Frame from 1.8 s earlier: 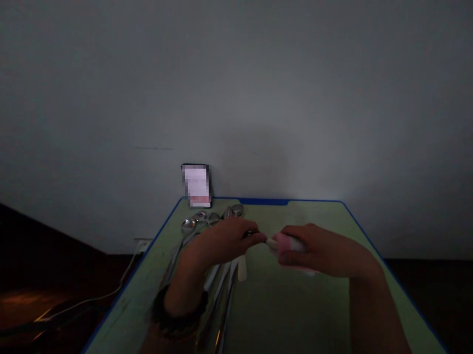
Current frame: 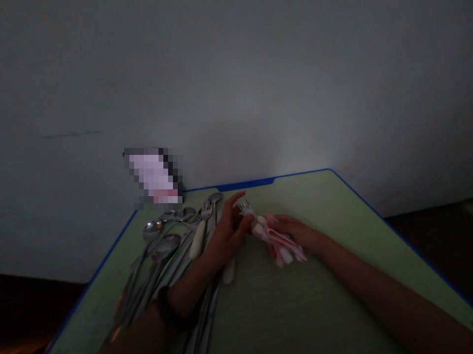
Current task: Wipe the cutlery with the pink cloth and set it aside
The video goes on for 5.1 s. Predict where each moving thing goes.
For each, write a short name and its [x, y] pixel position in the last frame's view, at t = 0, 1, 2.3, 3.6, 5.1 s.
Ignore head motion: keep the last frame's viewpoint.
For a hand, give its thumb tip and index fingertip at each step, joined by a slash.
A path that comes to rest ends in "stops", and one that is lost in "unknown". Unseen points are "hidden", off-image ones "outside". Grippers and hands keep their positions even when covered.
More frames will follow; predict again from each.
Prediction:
pink and white cloth: [279, 242] [277, 240] [276, 238] [270, 234] [281, 203]
small fork with cream handle: [258, 218] [253, 216] [244, 211] [237, 204] [270, 217]
left hand: [252, 217]/[245, 195] [254, 216]/[248, 214] [250, 213]/[251, 218] [247, 211]/[248, 206] [268, 238]/[272, 233]
right hand: [268, 221]/[263, 233] [267, 219]/[264, 236] [267, 220]/[263, 233] [267, 225]/[258, 232] [282, 195]/[274, 197]

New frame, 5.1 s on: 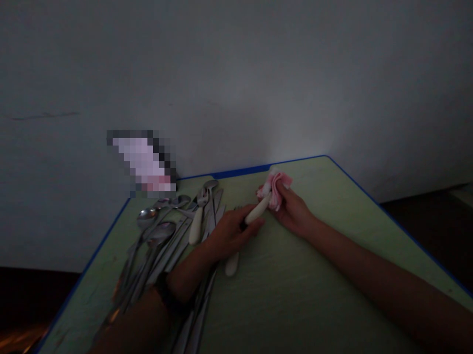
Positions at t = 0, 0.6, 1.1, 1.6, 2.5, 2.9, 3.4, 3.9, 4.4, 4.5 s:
pink and white cloth: [275, 188] [268, 196] [268, 196] [268, 197] stops
left hand: [262, 222]/[266, 217] [263, 221]/[260, 224] [263, 222]/[261, 222] [264, 228]/[258, 233] [270, 239]/[256, 240] [271, 242]/[257, 242] [267, 245]/[263, 240] [271, 245]/[264, 240] stops
right hand: [276, 180]/[268, 182] [268, 189]/[261, 194] [269, 186]/[261, 191] [270, 183]/[260, 189] [266, 189]/[258, 195] [267, 187]/[259, 193] stops

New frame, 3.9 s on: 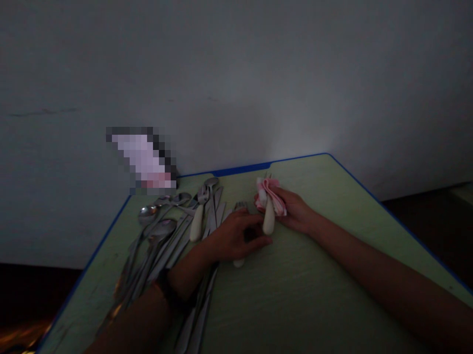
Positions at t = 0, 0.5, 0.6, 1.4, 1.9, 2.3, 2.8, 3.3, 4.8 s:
pink and white cloth: [272, 197] [272, 197] [272, 197] [272, 197] [271, 197] [269, 193] [271, 193] [271, 191] [275, 188]
small fork with cream handle: [270, 205] [270, 205] [270, 205] [269, 205] [269, 206] [265, 208] [261, 208] [260, 209] [263, 201]
left hand: [272, 242]/[264, 238] [273, 243]/[264, 238] [273, 243]/[264, 238] [275, 244]/[262, 241] [273, 245]/[263, 240] [270, 241]/[258, 239] [257, 228]/[255, 227] [262, 224]/[251, 235] [261, 220]/[264, 209]
right hand: [267, 185]/[261, 188] [267, 186]/[260, 189] [268, 186]/[260, 189] [266, 186]/[258, 191] [265, 187]/[259, 191] [266, 193]/[266, 186] [268, 192]/[268, 187] [275, 180]/[263, 185] [279, 175]/[269, 180]

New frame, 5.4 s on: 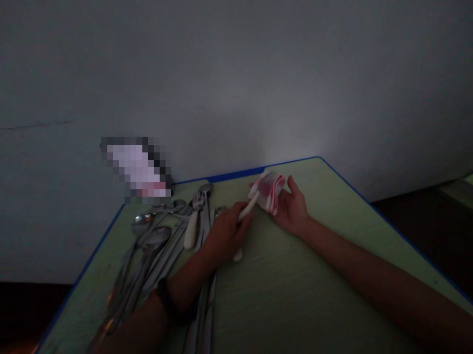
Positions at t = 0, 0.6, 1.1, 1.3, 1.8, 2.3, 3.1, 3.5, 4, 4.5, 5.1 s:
pink and white cloth: [269, 191] [262, 196] [266, 195] [269, 193] [262, 198] [264, 196] [271, 193] [269, 194] [272, 198] stops
small fork with cream handle: [254, 200] [253, 205] [254, 204] [257, 201] [253, 207] [253, 208] [258, 210] stops
left hand: [251, 216]/[251, 208] [252, 216]/[252, 210] [253, 217]/[250, 210] [253, 218]/[249, 214] [254, 219]/[252, 215] [256, 219]/[254, 218] [257, 223]/[251, 228] [256, 222]/[251, 228] [259, 226]/[254, 226] stops
right hand: [287, 177]/[267, 181] [261, 197]/[259, 192] [266, 189]/[262, 186] [273, 185]/[268, 180] [260, 197]/[257, 193] [265, 188]/[257, 190] [272, 182]/[264, 189] [267, 189]/[261, 186] [272, 182]/[264, 193] [270, 184]/[265, 192] [277, 179]/[264, 189]

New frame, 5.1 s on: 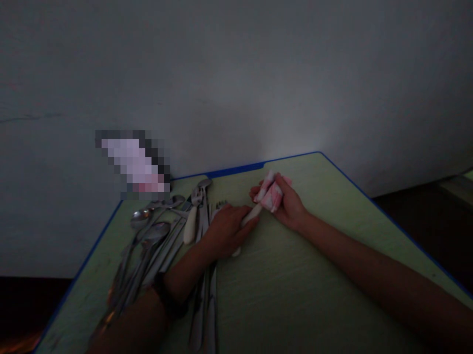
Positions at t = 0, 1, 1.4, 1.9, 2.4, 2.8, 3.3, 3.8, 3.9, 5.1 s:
pink and white cloth: [271, 193] [267, 193] [270, 187] [261, 199] [262, 191] stops
small fork with cream handle: [259, 206] [258, 199] [264, 195] [256, 186] [261, 186] [260, 190] [258, 190] [256, 187] stops
left hand: [258, 221]/[252, 222] [256, 215]/[250, 225] [257, 220]/[253, 231] [255, 217]/[249, 232] [252, 212]/[251, 225] [255, 215]/[251, 227] [255, 216]/[250, 228] [252, 214]/[251, 225] [253, 215]/[251, 224] [255, 217]/[250, 227]
right hand: [276, 174]/[264, 184] [266, 182]/[261, 182] [272, 176]/[261, 182] [257, 195]/[249, 193] [273, 175]/[264, 176] [264, 194]/[259, 185] [257, 198]/[258, 195] [257, 202]/[252, 194] stops

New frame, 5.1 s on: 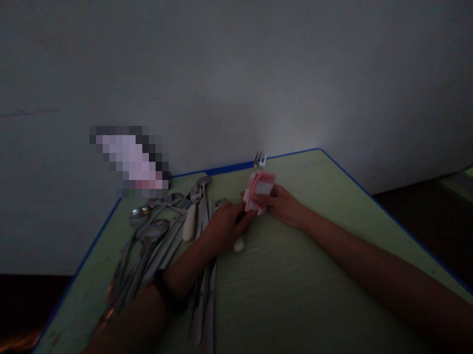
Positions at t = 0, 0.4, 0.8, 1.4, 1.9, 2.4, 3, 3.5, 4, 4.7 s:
small fork with cream handle: [254, 183] [253, 183] [255, 183] [256, 183] [256, 184] [258, 186] [255, 193] [255, 206] [255, 207] [254, 210]
left hand: [254, 214]/[249, 224] [256, 215]/[247, 228] [251, 209]/[250, 221] [253, 211]/[250, 226] [253, 210]/[247, 225] [253, 210]/[248, 228] [256, 215]/[248, 224] [257, 229]/[253, 230] [258, 226]/[252, 232] [257, 226]/[247, 236]
right hand: [254, 199]/[248, 193] [258, 190]/[251, 194] [254, 198]/[249, 190] [261, 184]/[253, 191] [257, 190]/[249, 190] [257, 191]/[250, 192] [258, 188]/[251, 190] [260, 185]/[258, 184] [262, 183]/[253, 191] [259, 188]/[258, 196]

